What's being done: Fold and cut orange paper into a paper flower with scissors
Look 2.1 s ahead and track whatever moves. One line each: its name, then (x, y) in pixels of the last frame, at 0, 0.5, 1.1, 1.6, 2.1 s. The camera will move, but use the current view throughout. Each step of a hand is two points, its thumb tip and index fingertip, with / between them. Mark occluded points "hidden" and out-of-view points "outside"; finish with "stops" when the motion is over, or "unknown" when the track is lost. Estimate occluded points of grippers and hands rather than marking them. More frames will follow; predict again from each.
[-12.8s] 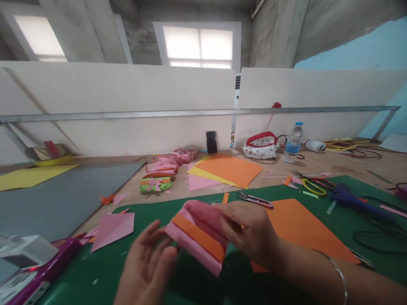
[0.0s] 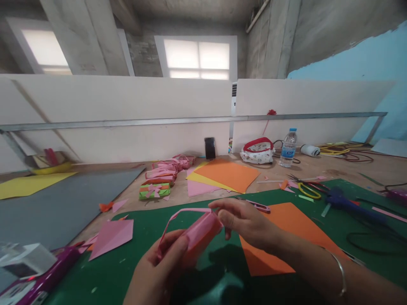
left hand: (190, 233)/(190, 234) (187, 240)/(168, 216) (198, 255)/(206, 227) (193, 251)/(181, 228) (194, 260)/(191, 235)
right hand: (215, 217)/(207, 211) (210, 244)/(203, 225) (213, 248)/(198, 224) (212, 238)/(205, 213) (212, 234)/(203, 213)

